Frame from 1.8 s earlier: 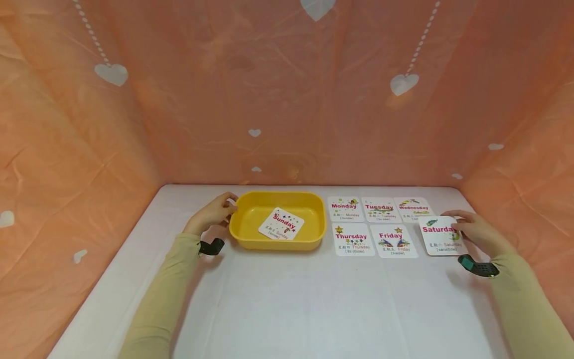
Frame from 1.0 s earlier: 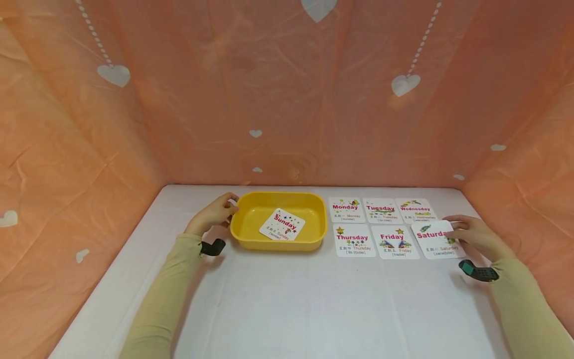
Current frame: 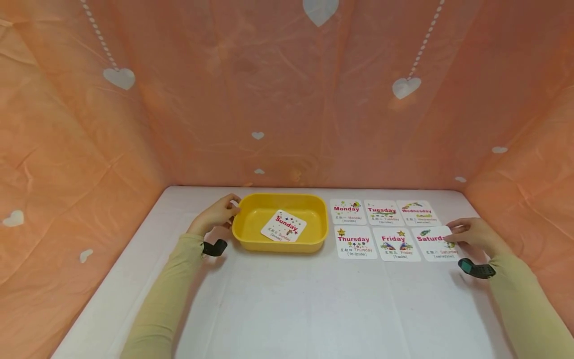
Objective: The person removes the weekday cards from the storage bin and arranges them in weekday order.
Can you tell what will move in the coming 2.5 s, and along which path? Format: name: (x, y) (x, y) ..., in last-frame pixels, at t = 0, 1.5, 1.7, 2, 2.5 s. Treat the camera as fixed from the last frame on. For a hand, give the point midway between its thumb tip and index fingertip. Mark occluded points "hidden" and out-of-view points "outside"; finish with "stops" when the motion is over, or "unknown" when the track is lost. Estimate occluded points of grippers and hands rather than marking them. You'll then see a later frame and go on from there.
right hand: (441, 235) (441, 231) (439, 222) (423, 207) unknown

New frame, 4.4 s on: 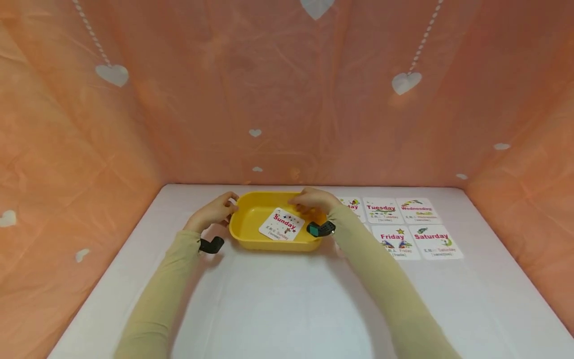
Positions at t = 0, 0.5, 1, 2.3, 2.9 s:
right hand: (289, 204) (286, 206) (281, 210) (275, 209) unknown

